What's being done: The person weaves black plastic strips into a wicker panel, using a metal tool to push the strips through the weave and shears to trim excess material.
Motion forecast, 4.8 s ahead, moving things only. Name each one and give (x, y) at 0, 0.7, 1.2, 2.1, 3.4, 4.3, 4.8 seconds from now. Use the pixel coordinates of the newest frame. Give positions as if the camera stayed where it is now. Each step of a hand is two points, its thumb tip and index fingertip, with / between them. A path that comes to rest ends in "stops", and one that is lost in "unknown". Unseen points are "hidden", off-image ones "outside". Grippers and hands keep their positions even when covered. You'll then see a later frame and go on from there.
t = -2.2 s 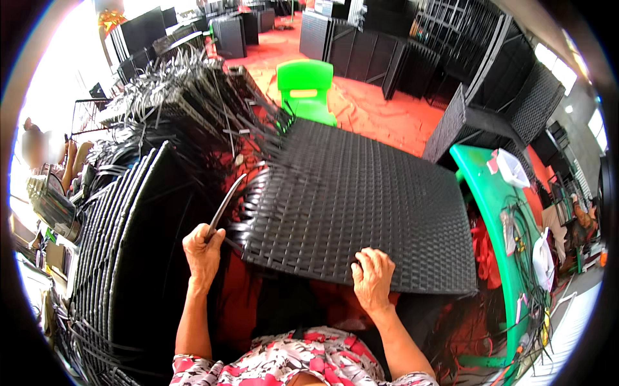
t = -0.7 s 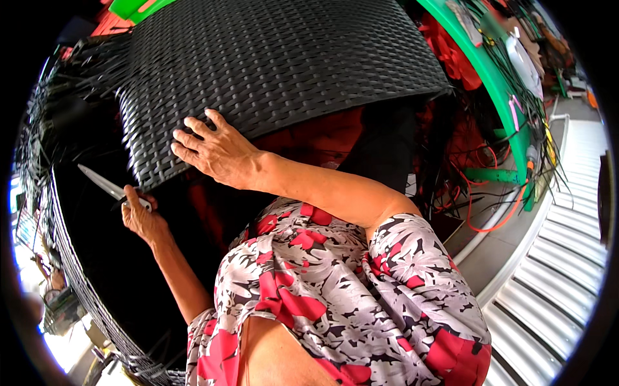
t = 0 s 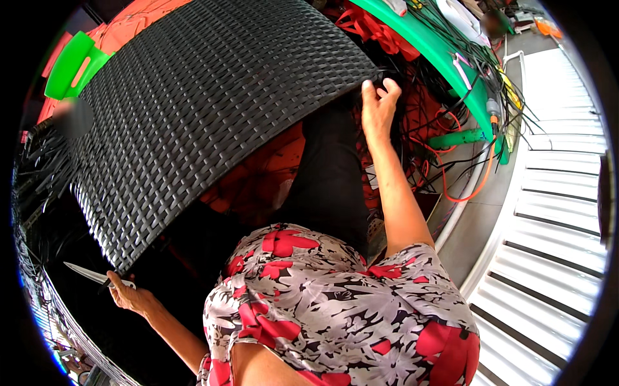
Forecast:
metal weaving tool: (98, 277) (96, 280) (97, 279) (94, 274) (94, 280) (89, 276) (85, 280)
black plastic strip: (381, 82) (382, 70) (401, 69) (392, 67) (365, 103) (365, 89) (381, 77)
left hand: (109, 271)/(116, 274) (106, 273)/(116, 279) (106, 273)/(115, 277) (106, 270)/(112, 273) (105, 271)/(108, 271) (97, 269)/(106, 275) (95, 272)/(102, 276)
right hand: (365, 82)/(376, 78) (389, 68)/(384, 68) (429, 62)/(423, 52) (422, 52)/(416, 56) (336, 126)/(341, 122) (381, 83)/(371, 93) (393, 74)/(393, 59)

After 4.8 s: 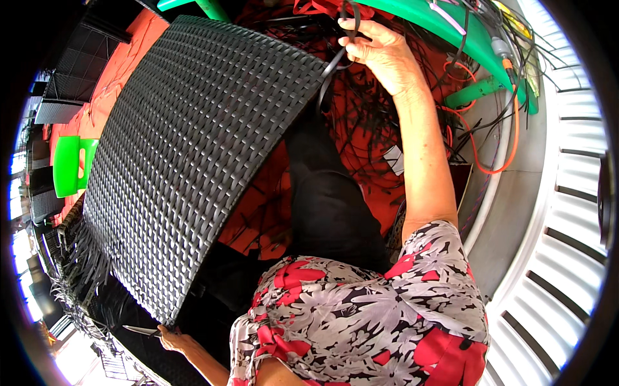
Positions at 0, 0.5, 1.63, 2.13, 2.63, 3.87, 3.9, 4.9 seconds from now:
metal weaving tool: (149, 332) (145, 329) (148, 327) (159, 313) (172, 296) (168, 324) stops
black plastic strip: (339, 56) (348, 34) hidden (162, 309) (163, 297) hidden hidden (157, 330)
left hand: (156, 324)/(163, 325) (154, 320)/(162, 323) (163, 317)/(165, 319) (164, 305)/(167, 301) (174, 287)/(170, 282) (163, 299)/(169, 293) (161, 298)/(169, 293) (166, 302)/(178, 298)
right hand: (350, 46)/(343, 27) (361, 13)/outside (294, 64)/(290, 46) (160, 298)/(157, 292) (159, 301)/(162, 294) (133, 306)/(116, 281) (135, 282)/(116, 250) (375, 15)/(369, 0)

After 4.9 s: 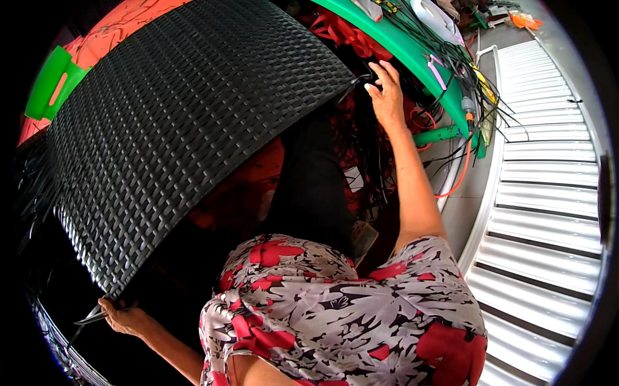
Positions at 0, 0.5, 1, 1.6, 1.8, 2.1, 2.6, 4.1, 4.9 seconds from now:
metal weaving tool: (97, 317) (98, 318) (97, 320) (96, 318) (99, 310) (96, 317) (94, 320) (114, 334) (173, 247)
black woven wicker panel: (189, 130) (189, 130) (189, 130) (173, 150) (159, 176) (182, 143) (179, 141) (161, 173) (161, 173)
black plastic strip: (85, 323) (89, 290) (87, 289) (85, 322) (81, 329) (83, 333) (80, 320) (91, 315) (91, 315)
left hand: (97, 296)/(108, 294) (99, 299)/(106, 298) (98, 303)/(106, 299) (115, 296)/(105, 289) (101, 287)/(105, 293) (94, 292)/(101, 298) (86, 302)/(92, 296) (108, 313)/(121, 309) (183, 229)/(177, 226)
right hand: (366, 84)/(368, 69) (366, 78)/(368, 73) (356, 70)/(359, 64) (340, 78)/(344, 80) (325, 77)/(330, 86) (324, 73)/(337, 85) (313, 81)/(333, 82) (265, 118)/(281, 88) (132, 174)/(127, 145)

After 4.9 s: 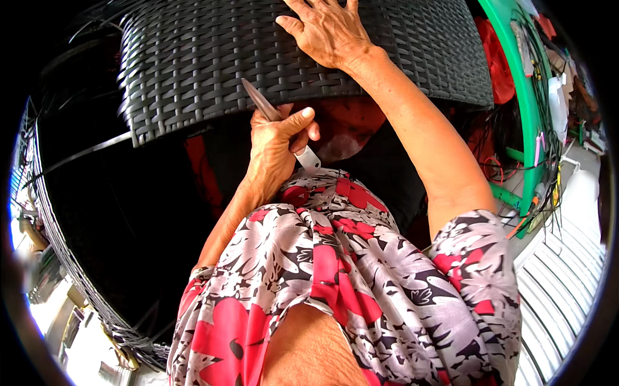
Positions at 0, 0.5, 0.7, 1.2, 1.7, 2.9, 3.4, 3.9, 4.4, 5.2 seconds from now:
metal weaving tool: (278, 121) (253, 128) (240, 127) (229, 121) (223, 120) (189, 145) (191, 141) (254, 124) (249, 126) (272, 115)
black plastic strip: (82, 152) (82, 152) (82, 152) (82, 152) (82, 152) (82, 152) (98, 160) (119, 134) hidden hidden
left hand: (311, 108)/(301, 102) (275, 104)/(261, 114) (257, 104)/(247, 111) (244, 94)/(233, 107) (245, 92)/(229, 108) (186, 116)/(190, 125) (173, 114)/(190, 118) (269, 95)/(264, 97) (263, 99)/(268, 118) (290, 89)/(285, 105)
right hand: (284, 15)/outside (233, 28)/outside (238, 33)/(245, 7) (263, 83)/(266, 79) (260, 64)/(260, 59) (198, 88)/(194, 82) (183, 97)/(184, 92) (300, 60)/(305, 54) (277, 91)/(285, 88) (311, 78)/(319, 76)

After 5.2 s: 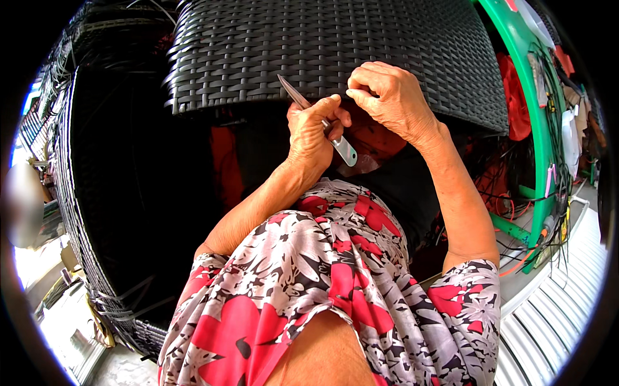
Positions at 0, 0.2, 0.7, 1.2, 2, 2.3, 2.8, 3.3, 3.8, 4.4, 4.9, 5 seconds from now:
metal weaving tool: (315, 118) (320, 116) (318, 118) (342, 117) (362, 122) (362, 120) (387, 127) (390, 125) (403, 128) (381, 118) (421, 106) (435, 95)
left hand: (335, 96)/(329, 110) (336, 93)/(331, 106) (343, 89)/(334, 106) (366, 99)/(361, 116) (385, 101)/(380, 114) (384, 99)/(380, 114) (410, 108)/(406, 115) (413, 105)/(413, 113) (425, 109)/(423, 119) (393, 82)/(391, 91) (435, 125)/(428, 130) (440, 115)/(430, 110)
right hand: (355, 88)/(363, 88) (354, 88)/(362, 87) (376, 67)/(383, 66) (381, 95)/(384, 91) (411, 94)/(418, 97) (405, 94)/(408, 93) (431, 101)/(436, 103) (437, 93)/(439, 91) (445, 101)/(448, 102) (410, 86)/(425, 89) (465, 126)/(457, 123) (460, 120)/(455, 116)

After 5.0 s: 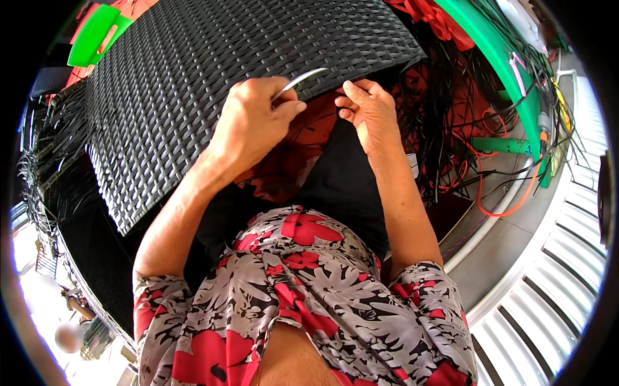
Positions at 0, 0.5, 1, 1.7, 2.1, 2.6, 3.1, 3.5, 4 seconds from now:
metal weaving tool: (280, 92) (298, 87) (293, 74) (300, 66) (320, 61) (292, 75) (284, 90) (276, 117) (158, 203)
black woven wicker panel: (227, 77) (227, 77) (227, 77) (222, 70) (226, 51) (242, 40) (238, 52) (223, 63) (216, 67)
left hand: (300, 106)/(287, 109) (316, 92)/(294, 90) (316, 74)/(289, 77) (328, 65)/(293, 73) (345, 63)/(315, 65) (313, 74)/(286, 81) (317, 86)/(286, 93) (308, 111)/(283, 117) (161, 195)/(178, 208)
right hand: (346, 84)/(346, 81) (333, 76)/(340, 71) (363, 60)/(355, 66) (354, 50)/(351, 51) (382, 48)/(369, 54) (359, 52)/(350, 52) (367, 55)/(350, 60) (392, 76)/(367, 79) (392, 66)/(370, 66)

